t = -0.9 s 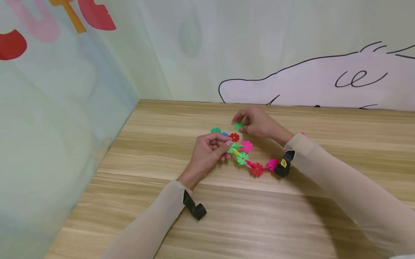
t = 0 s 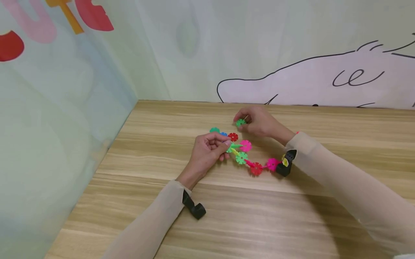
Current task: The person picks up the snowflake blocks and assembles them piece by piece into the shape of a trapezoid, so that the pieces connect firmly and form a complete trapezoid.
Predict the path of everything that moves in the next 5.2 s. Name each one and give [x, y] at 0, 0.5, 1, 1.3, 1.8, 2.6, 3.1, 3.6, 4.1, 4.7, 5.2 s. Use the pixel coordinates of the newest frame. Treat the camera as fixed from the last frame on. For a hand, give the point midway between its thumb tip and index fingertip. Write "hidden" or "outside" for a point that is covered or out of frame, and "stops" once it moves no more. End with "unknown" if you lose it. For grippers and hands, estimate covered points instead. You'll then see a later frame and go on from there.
multicolored snowflake block chain: [256, 168] [256, 169] [257, 169] [256, 168] [256, 168] [256, 168] [256, 168] [255, 169] [253, 172] [250, 178] [229, 180]
light green snowflake block: [241, 122] [245, 123] [248, 126] [251, 130] [254, 136] [255, 143] [256, 144] [254, 145] [251, 147] [247, 150] [231, 153]
left hand: [223, 142] [223, 142] [223, 141] [223, 141] [223, 141] [223, 141] [223, 141] [223, 142] [222, 143] [226, 145] [217, 150]
right hand: [229, 125] [233, 125] [238, 128] [241, 131] [244, 136] [246, 144] [247, 147] [245, 147] [243, 150] [239, 153] [226, 149]

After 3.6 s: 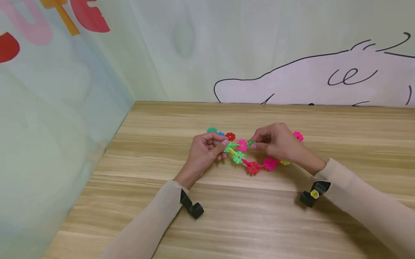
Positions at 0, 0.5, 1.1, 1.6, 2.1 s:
multicolored snowflake block chain: [253, 168] [251, 171] [248, 177] [227, 180] [226, 178]
light green snowflake block: [252, 144] [249, 146] [244, 149] [229, 153] [227, 152]
left hand: [220, 141] [220, 142] [223, 145] [215, 150] [213, 149]
right hand: [243, 147] [240, 150] [236, 153] [224, 149] [224, 134]

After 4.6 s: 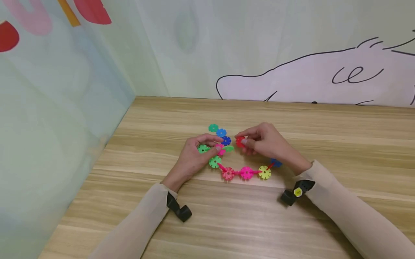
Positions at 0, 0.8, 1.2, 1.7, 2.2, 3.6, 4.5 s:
red snowflake block: [241, 142] [240, 148] [238, 149] [235, 150] stops
dark blue snowflake block: [226, 140] [226, 140] [226, 140] [226, 140] [226, 140] [226, 138] [236, 134]
right hand: [232, 141] [230, 145] [227, 146] [225, 147] [226, 143] [218, 141] [226, 136]

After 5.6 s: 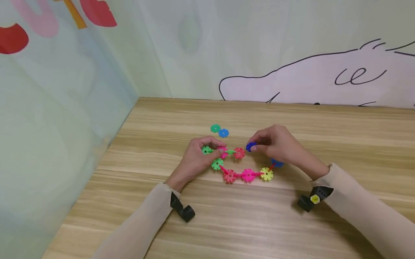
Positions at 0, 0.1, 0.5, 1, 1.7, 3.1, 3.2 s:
dark blue snowflake block: [251, 147] [251, 148] [249, 152] [250, 153] [246, 152] stops
right hand: [242, 148] [242, 149] [240, 153] [240, 154] [237, 153] [231, 130] [228, 129]

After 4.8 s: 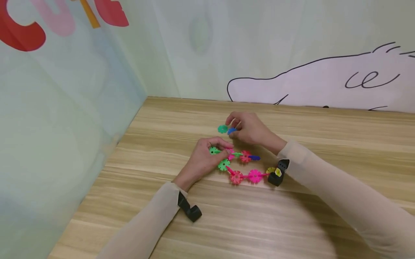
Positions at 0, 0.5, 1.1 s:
light blue snowflake block: [232, 131] [240, 130] [254, 133]
right hand: [221, 130] [230, 129] [242, 132]

